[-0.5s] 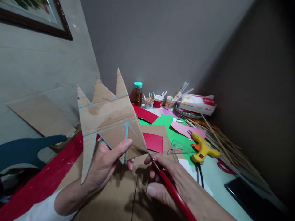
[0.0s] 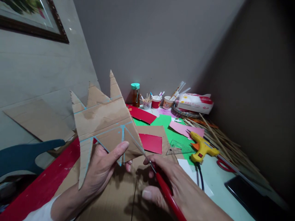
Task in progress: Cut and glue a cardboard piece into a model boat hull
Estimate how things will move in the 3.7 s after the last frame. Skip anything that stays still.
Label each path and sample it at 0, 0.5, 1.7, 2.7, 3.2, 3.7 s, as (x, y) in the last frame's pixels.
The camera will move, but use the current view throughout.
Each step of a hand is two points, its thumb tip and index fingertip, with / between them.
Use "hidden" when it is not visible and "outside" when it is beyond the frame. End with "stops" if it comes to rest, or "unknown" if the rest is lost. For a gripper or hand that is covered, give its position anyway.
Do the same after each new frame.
spiked cardboard cutout with blue lines: (102, 122) (104, 122) (101, 123) (103, 127) (102, 127) (108, 131)
large red-handled scissors: (159, 178) (158, 176) (154, 171) (155, 174) (152, 167) (153, 172)
left hand: (132, 141)/(129, 130) (133, 143)/(129, 130) (130, 142)/(130, 140) (133, 147)/(133, 135) (133, 146)/(134, 140) (137, 151)/(139, 147)
right hand: (139, 191)/(141, 169) (142, 182)/(145, 175) (141, 174)/(152, 177) (138, 176)/(149, 178) (137, 170)/(145, 172) (134, 175)/(137, 175)

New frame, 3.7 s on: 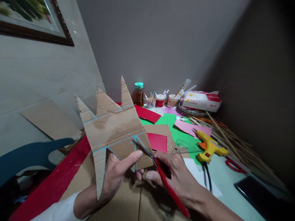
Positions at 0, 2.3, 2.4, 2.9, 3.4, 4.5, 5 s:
spiked cardboard cutout with blue lines: (114, 130) hidden (119, 131) (117, 128) (108, 120) (130, 132) (129, 129)
large red-handled scissors: (159, 170) (156, 166) (155, 164) (155, 162) (152, 158) (174, 136) (173, 137)
right hand: (140, 172)/(144, 172) (138, 164)/(144, 165) (138, 164)/(142, 165) (138, 166)/(143, 169) (138, 165)/(147, 170) (159, 147)/(163, 135) (157, 139)/(161, 133)

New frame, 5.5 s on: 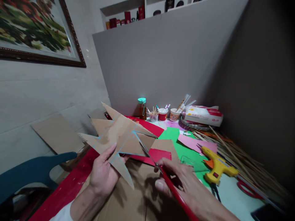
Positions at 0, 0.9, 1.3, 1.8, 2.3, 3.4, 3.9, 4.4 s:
spiked cardboard cutout with blue lines: (118, 135) (123, 141) (125, 146) (128, 148) (131, 151) (132, 153) hidden hidden
large red-handled scissors: (160, 171) (165, 175) (168, 179) (168, 180) (169, 181) (168, 179) (164, 176) (170, 178)
left hand: (116, 145)/(120, 134) (124, 153)/(126, 142) (131, 160)/(135, 149) (134, 163)/(135, 156) (138, 166)/(143, 168) (139, 165)/(146, 164) unknown
right hand: (153, 182)/(158, 179) (153, 179)/(153, 176) (152, 180)/(156, 178) (153, 181)/(164, 186) (150, 181)/(164, 185) (154, 173)/(164, 184) (151, 181)/(158, 180) (155, 173)/(162, 184)

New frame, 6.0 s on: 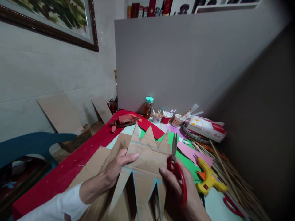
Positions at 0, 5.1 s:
large red-handled scissors: (176, 167) (200, 160)
right hand: (160, 167)/(162, 162) (220, 213)/(207, 199)

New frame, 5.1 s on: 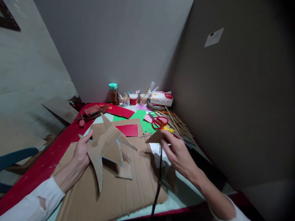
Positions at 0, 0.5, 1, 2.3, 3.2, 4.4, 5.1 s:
spiked cardboard cutout with blue lines: hidden (110, 138) (106, 138) (115, 149) (118, 164) (119, 163) (119, 155)
triangular cardboard scrap: (156, 138) (183, 212) hidden hidden hidden hidden hidden
right hand: (163, 140)/(157, 137) (181, 191)/(179, 188) (142, 177)/(138, 164) (130, 138)/(131, 138) (128, 147)/(127, 145) (129, 143)/(129, 142) (129, 179)/(122, 174)

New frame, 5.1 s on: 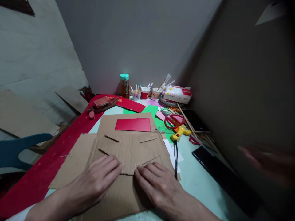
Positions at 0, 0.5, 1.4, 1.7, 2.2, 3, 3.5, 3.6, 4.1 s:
spiked cardboard cutout with blue lines: (130, 153) (131, 155) (129, 132) (133, 161) (131, 166) (131, 167) stops
left hand: (111, 176)/(125, 170) (122, 143)/(123, 136) (121, 131)/(122, 130) (131, 143)/(120, 142) (130, 146)/(125, 145) (121, 147)/(124, 144) stops
right hand: (141, 183)/(133, 176) (149, 141)/(145, 136) (146, 132)/(140, 130) (143, 139)/(145, 141) (142, 147)/(142, 145) stops

